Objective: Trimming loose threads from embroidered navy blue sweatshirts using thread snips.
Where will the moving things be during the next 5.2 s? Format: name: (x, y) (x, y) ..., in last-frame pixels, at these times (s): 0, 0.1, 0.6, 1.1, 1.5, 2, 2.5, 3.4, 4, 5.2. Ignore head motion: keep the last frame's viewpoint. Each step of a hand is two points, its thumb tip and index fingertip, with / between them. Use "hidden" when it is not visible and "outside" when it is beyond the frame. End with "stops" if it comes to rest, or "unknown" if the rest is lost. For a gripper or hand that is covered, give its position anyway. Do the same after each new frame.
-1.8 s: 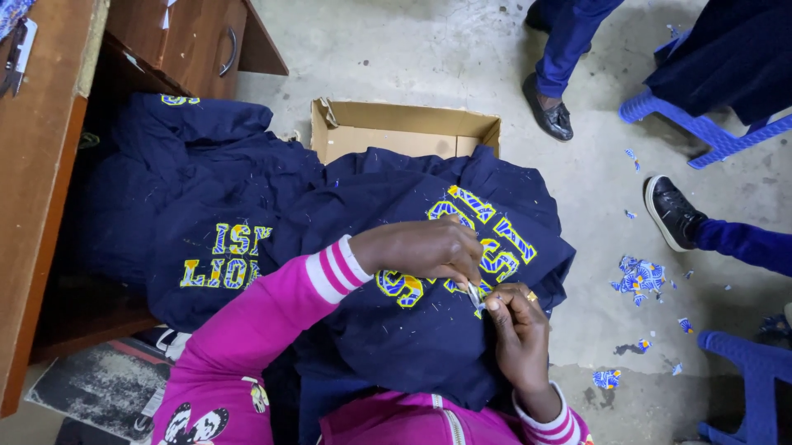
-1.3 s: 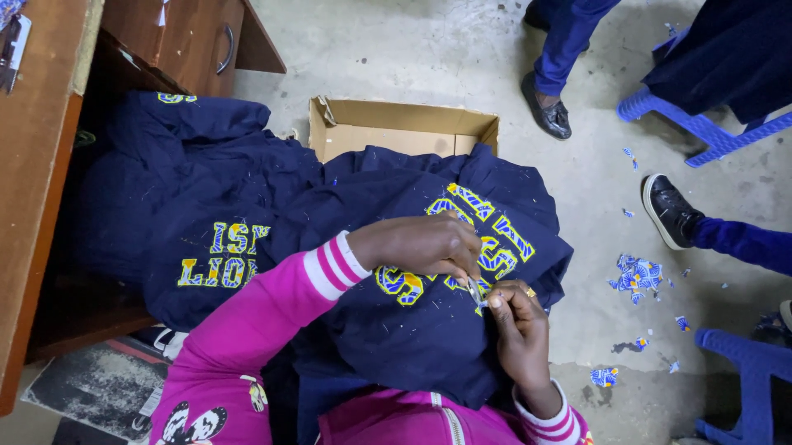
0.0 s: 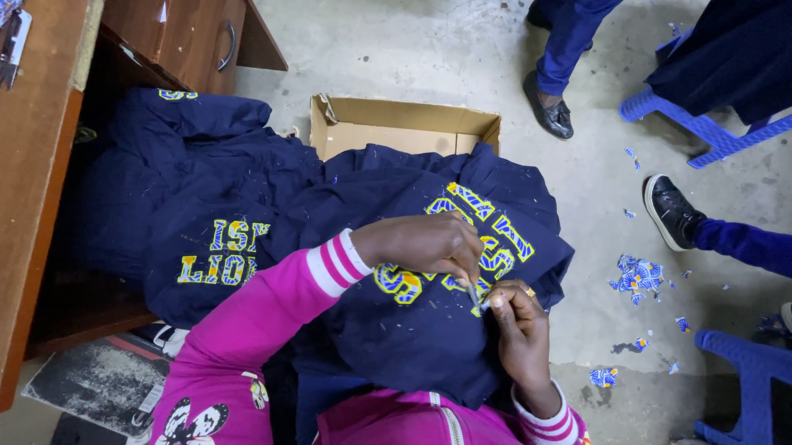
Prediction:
navy sweatshirt with ISK LIONS lettering: (426, 277) (426, 278) (450, 286) (433, 291) (427, 292) (430, 296) (436, 291) (428, 290) (442, 288) (435, 281)
red-handled thread snips: (473, 292) (472, 291) (436, 328) (399, 366) (485, 442) (450, 435) (391, 296) (416, 320) (426, 349) (418, 435)
small blue patterned fabric scrap: (486, 303) (491, 302) (592, 327) hidden hidden hidden hidden hidden hidden hidden
left hand: (464, 285)/(469, 286) (463, 285)/(468, 286) (434, 344)/(445, 302) (412, 411)/(412, 397) outside/(473, 443) outside (391, 298)/(404, 302) (425, 337)/(430, 296) (418, 357)/(430, 335) outside
right hand: (495, 297)/(488, 305) (499, 295)/(492, 304) (598, 352)/(596, 334) (514, 341)/(481, 337) (517, 374)/(494, 343) (519, 332)/(504, 318) (503, 344)/(491, 316) (472, 379)/(471, 370) (519, 350)/(505, 310) (495, 339)/(494, 311)

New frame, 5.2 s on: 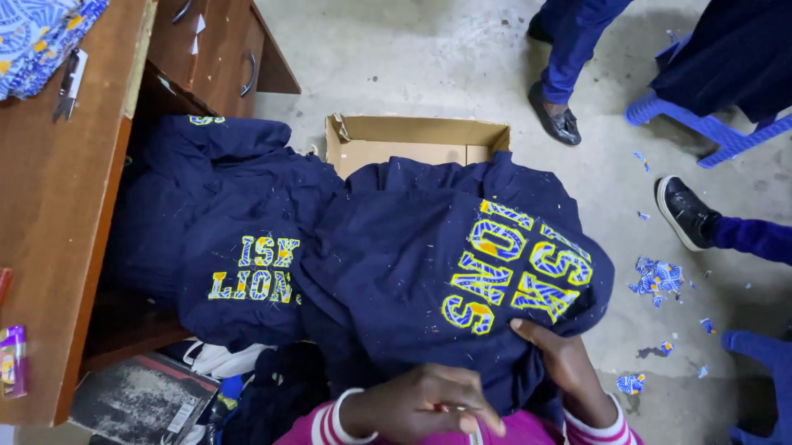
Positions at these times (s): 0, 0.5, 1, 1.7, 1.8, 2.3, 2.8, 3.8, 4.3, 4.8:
navy sweatshirt with ISK LIONS lettering: (458, 274) (459, 282) (465, 285) (439, 278) (445, 277) (454, 285) stops
red-handled thread snips: (455, 409) (499, 396) (485, 385) (469, 373) (443, 335) (447, 322) (457, 328) (483, 328) (479, 327) (476, 328)
left hand: (473, 420)/(487, 424) (499, 385)/(526, 360) (443, 261)/(455, 241) (474, 372)/(493, 359) (458, 339)/(471, 321) (448, 334)/(450, 297) (455, 337)/(457, 310) (473, 336)/(485, 316) stops
right hand: (519, 327)/(515, 302) (522, 338)/(522, 312) (532, 340)/(529, 321) (487, 331)/(469, 320) (497, 322)/(481, 320) (524, 295)/(497, 286) (524, 294)/(501, 284) (512, 318)/(496, 314) stops

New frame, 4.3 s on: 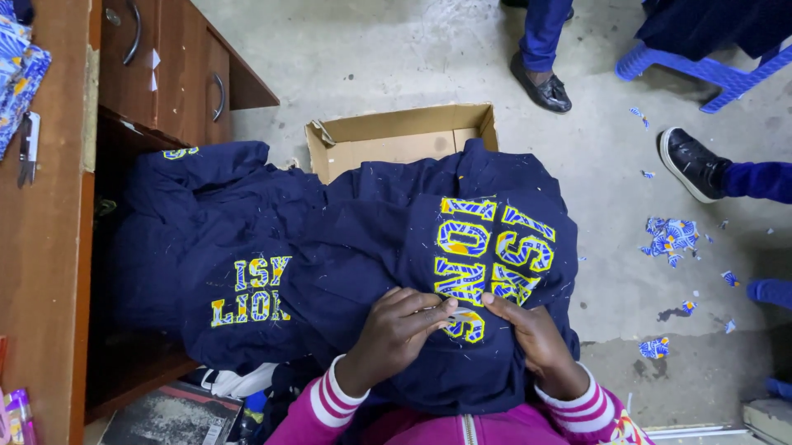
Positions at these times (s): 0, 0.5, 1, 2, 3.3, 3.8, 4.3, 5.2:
red-handled thread snips: (453, 315) (450, 317) (452, 313) (450, 315) (434, 298) (434, 300) (433, 300) (424, 294)
left hand: (443, 323)/(454, 308) (444, 321)/(455, 306) (442, 322)/(454, 305) (442, 325)/(458, 312) (416, 309)/(430, 287) stops
right hand: (491, 300)/(477, 294) (491, 300)/(479, 295) (490, 302)/(478, 296) (488, 310)/(479, 294) (510, 333)/(478, 278) (507, 332)/(478, 278) (508, 334)/(479, 282) (502, 330)/(482, 291)

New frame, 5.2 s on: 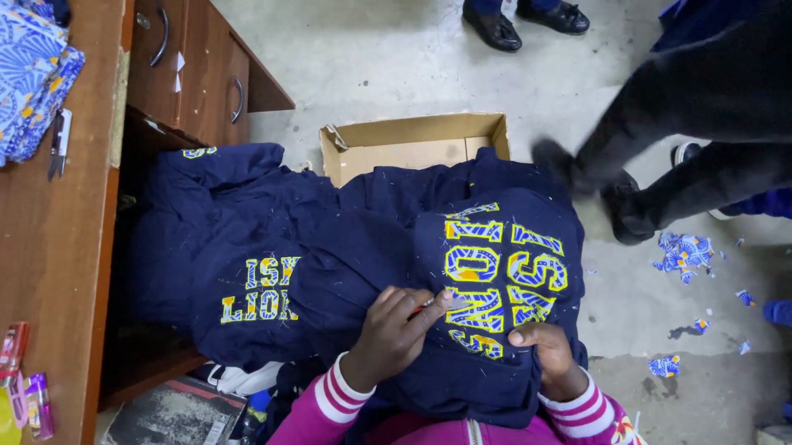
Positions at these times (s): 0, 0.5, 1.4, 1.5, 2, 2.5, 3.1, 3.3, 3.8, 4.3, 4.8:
navy sweatshirt with ISK LIONS lettering: (445, 283) (444, 281) (445, 282) (443, 283) (443, 282) (485, 280) (451, 284) (442, 282) (443, 284) (404, 286) (453, 281)
red-handled thread snips: (439, 300) (430, 302) (431, 303) (428, 304) (426, 304) (466, 300) (438, 311) (430, 308) (445, 306) (401, 304) (445, 304)
left hand: (429, 315)/(449, 293) (430, 311)/(447, 288) (425, 313)/(447, 295) (427, 312)/(447, 293) (432, 319)/(442, 301) (474, 314)/(487, 297) (443, 315)/(453, 300) (436, 315)/(451, 297) (435, 312)/(455, 292) (400, 315)/(419, 295) (451, 316)/(462, 292)
right hand: (516, 340)/(495, 299) (511, 338)/(491, 300) (513, 347)/(500, 344) (512, 347)/(498, 343) (500, 348)/(492, 341) (544, 348)/(537, 319) (509, 352)/(500, 344) (508, 347)/(498, 342) (507, 345)/(497, 338) (478, 341)/(466, 335) (512, 346)/(503, 336)

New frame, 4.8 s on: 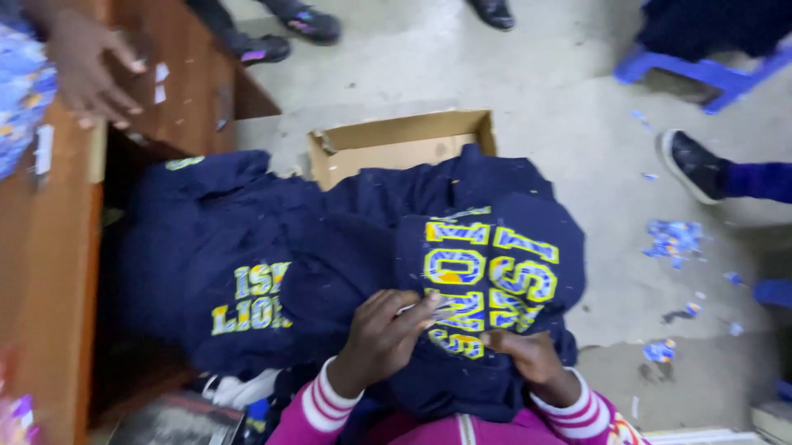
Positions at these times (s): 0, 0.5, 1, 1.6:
left hand: (427, 320)/(437, 296) (431, 315)/(439, 291) (429, 313)/(435, 286) (410, 309)/(428, 286)
right hand: (490, 346)/(481, 336) (476, 342)/(471, 321) (478, 357)/(472, 349) (477, 354)/(470, 316)

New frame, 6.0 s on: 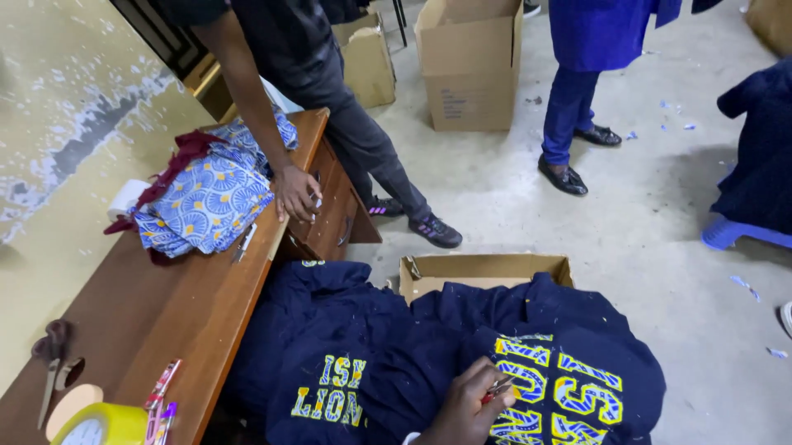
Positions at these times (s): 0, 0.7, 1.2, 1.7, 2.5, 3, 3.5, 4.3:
navy sweatshirt with ISK LIONS lettering: hidden hidden (497, 375) (508, 390) (514, 395) (509, 396) (515, 393) (524, 387)
red-handled thread snips: (496, 391) (505, 418) (517, 437) outside (515, 389) (515, 406) (501, 395) (507, 404)
left hand: (507, 398)/(507, 392) (525, 416)/(516, 412) outside/(553, 444) (529, 438)/(554, 413) (504, 400)/(518, 361) (503, 400)/(518, 386) (503, 392)/(513, 385) (508, 414)/(509, 392)

